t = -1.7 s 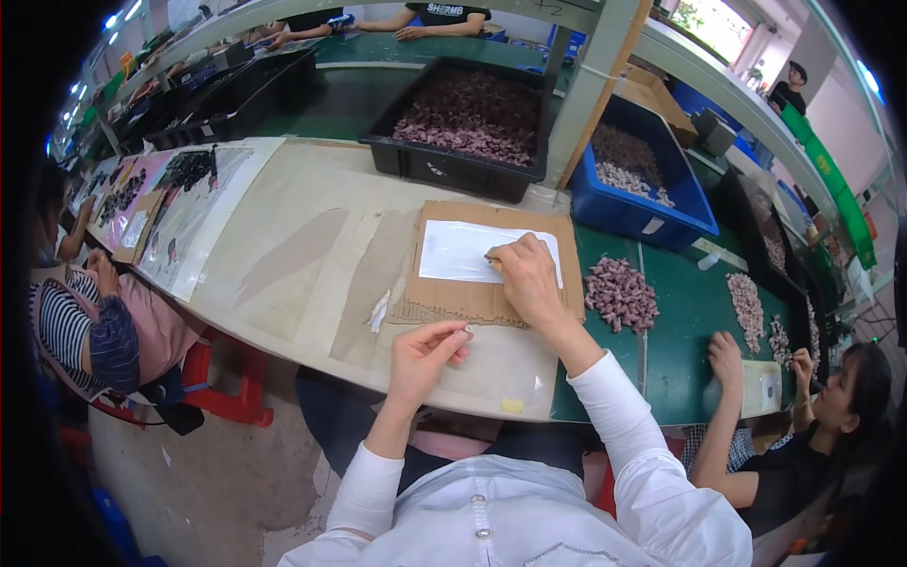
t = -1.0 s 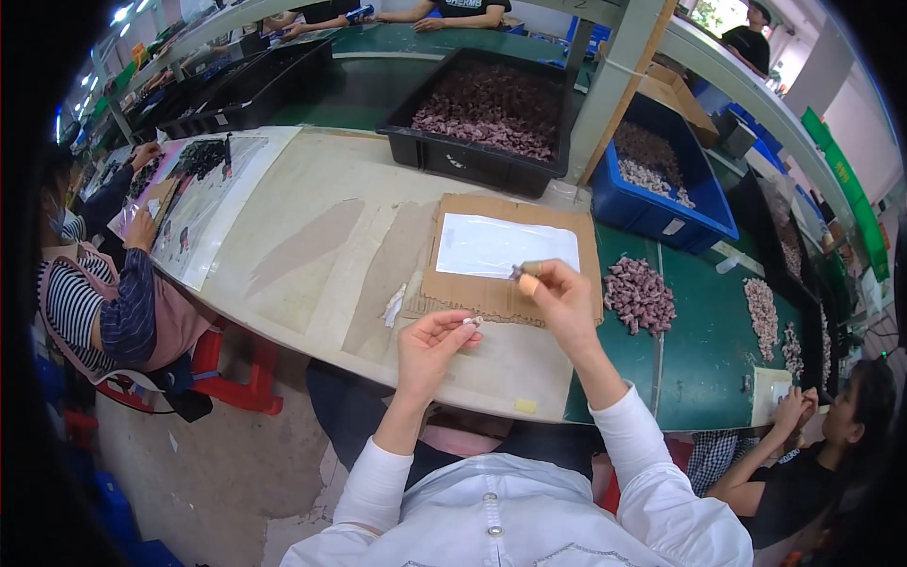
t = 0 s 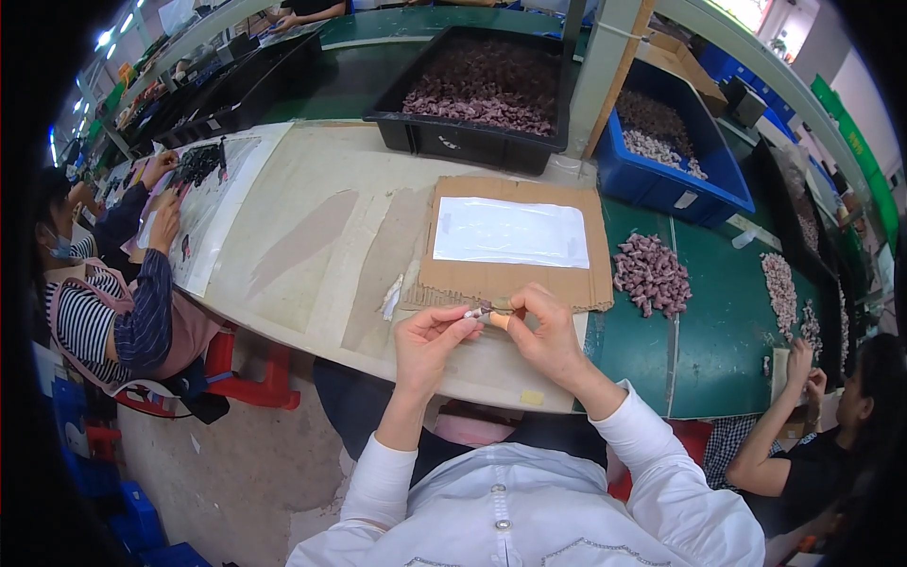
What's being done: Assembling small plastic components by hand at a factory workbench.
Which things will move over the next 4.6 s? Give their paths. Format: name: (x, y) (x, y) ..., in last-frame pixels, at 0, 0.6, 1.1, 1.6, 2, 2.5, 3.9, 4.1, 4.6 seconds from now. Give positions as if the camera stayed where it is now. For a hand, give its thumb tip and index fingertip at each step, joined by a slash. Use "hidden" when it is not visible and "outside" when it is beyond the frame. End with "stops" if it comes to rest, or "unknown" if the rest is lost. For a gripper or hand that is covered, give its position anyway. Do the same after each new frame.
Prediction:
small purple plastic piece: (485, 309) (488, 314) (488, 331) (483, 334) (483, 375) (694, 312) (735, 312) stops
small white plastic piece: (473, 313) (474, 321) (478, 334) (471, 338) (470, 368) (690, 311) hidden hidden hidden
left hand: (469, 322)/(469, 309) (467, 325)/(477, 314) (471, 336)/(478, 337) (466, 339)/(475, 341) (461, 366)/(476, 359) (544, 337)/(556, 324) (642, 173)/(629, 165) (643, 172)/(626, 161) (630, 159)/(604, 151)
right hand: (509, 317)/(514, 311) (499, 324)/(502, 315) (500, 341)/(500, 337) (497, 345)/(498, 338) (512, 391)/(511, 379) (695, 324)/(697, 322) (647, 172)/(644, 173) (643, 179)/(650, 185) (623, 165)/(622, 171)

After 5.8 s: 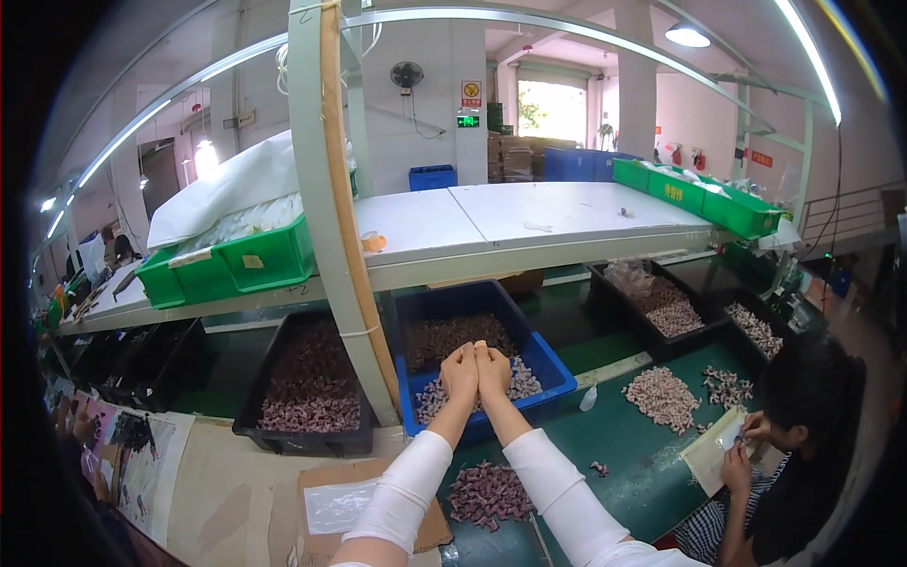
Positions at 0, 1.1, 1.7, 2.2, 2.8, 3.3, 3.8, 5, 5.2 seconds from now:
handful of white plastic pieces: (476, 369) (270, 504) (280, 508) (271, 510) stops
small purple plastic piece: hidden hidden hidden hidden hidden hidden (475, 524) (353, 503) (351, 503)
left hand: (469, 344)/(469, 346) (247, 483)/(260, 483) (255, 497)/(253, 485) (232, 509)/(234, 496) (317, 552)/(317, 534) (332, 558)/(333, 552) (338, 560)/(340, 548) (338, 566)/(338, 561) (339, 566)/(336, 562)
right hand: (480, 343)/(480, 350) (252, 482)/(263, 482) (267, 475)/(269, 480) (260, 474)/(261, 479) (460, 548)/(467, 546) (498, 518)/(505, 511) (493, 527)/(488, 516) (369, 500)/(368, 495) (368, 500)/(367, 495)

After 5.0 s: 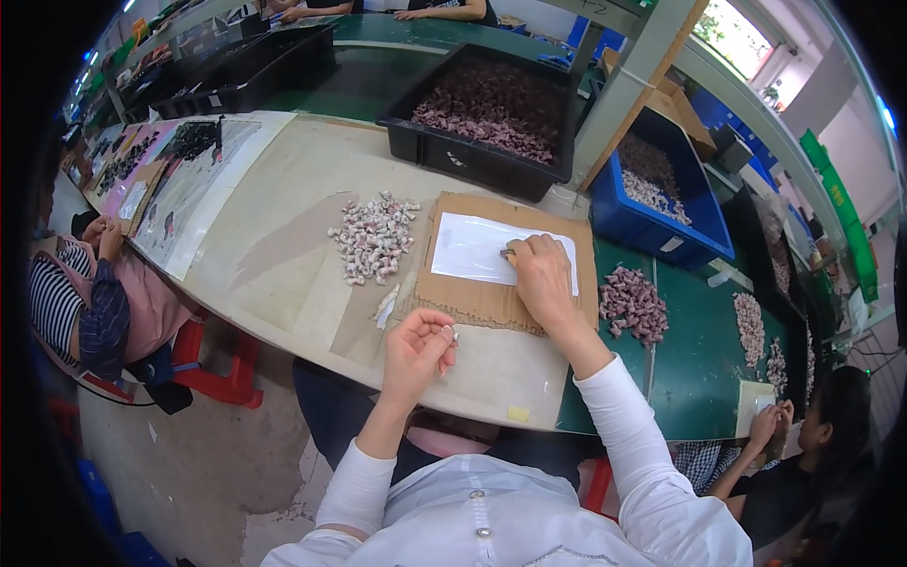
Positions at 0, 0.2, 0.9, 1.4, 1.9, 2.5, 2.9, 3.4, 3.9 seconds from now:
small purple plastic piece: (505, 254) (507, 252) (477, 317) (473, 329) (473, 334) (475, 346) (487, 335) (695, 347) (702, 353)
small white plastic piece: (453, 333) (454, 332) (461, 328) (463, 330) (459, 335) (465, 347) (478, 333) (691, 342) (698, 345)
left hand: (449, 331)/(451, 324) (450, 331)/(448, 325) (455, 337)/(450, 329) (454, 338)/(454, 330) (450, 339)/(460, 330) (453, 348)/(461, 352) (465, 339)/(471, 336) (379, 274)/(377, 260) (469, 323)/(469, 312)
right hand: (515, 258)/(517, 252) (517, 257)/(519, 250) (488, 325)/(487, 313) (486, 335)/(492, 327) (480, 346)/(488, 341) (479, 359)/(484, 355) (495, 342)/(498, 341) (698, 355)/(703, 354) (613, 331)/(620, 332)

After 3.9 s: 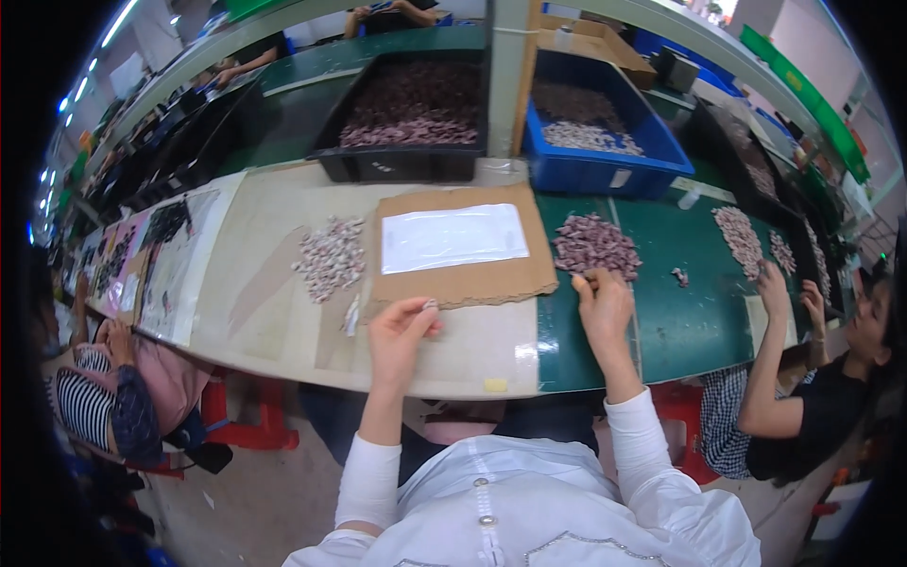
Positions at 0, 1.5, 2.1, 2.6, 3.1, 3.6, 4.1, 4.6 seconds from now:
small purple plastic piece: (588, 275) hidden (521, 312) stops
small white plastic piece: (429, 306) (458, 324) (475, 327) (476, 327) (475, 329) stops
left hand: (428, 311)/(427, 301) (455, 329)/(458, 315) (472, 339)/(473, 322) (464, 332)/(472, 322) (460, 326)/(472, 326) (465, 322)/(472, 339) (462, 321)/(469, 344) (457, 317)/(467, 343)
right hand: (582, 282)/(591, 281) (514, 319)/(514, 308) (487, 336)/(489, 315) (489, 336)/(486, 322) (489, 333)/(482, 334) (489, 328)/(486, 328) (488, 333)/(482, 340) (485, 334)/(477, 338)

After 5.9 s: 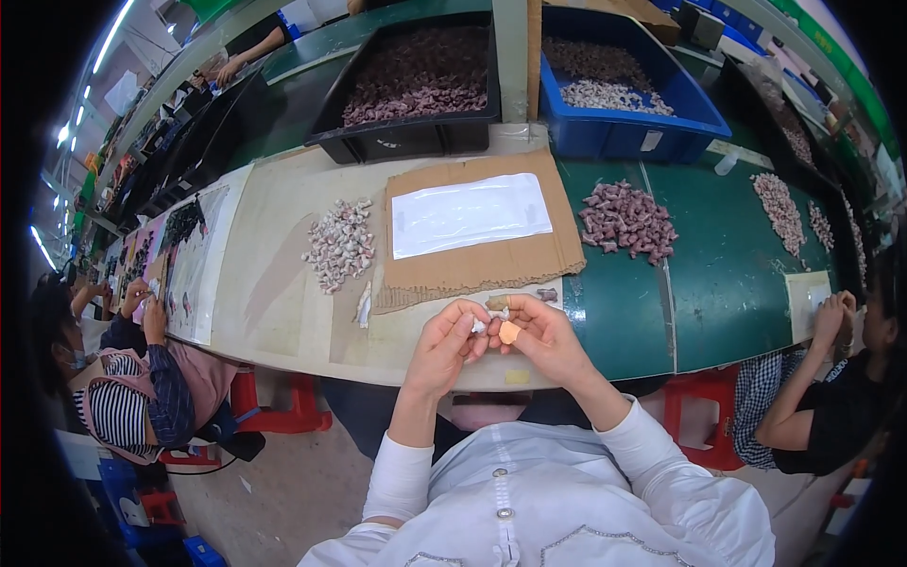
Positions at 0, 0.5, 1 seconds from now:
small white plastic piece: (479, 326) (475, 318) (496, 314)

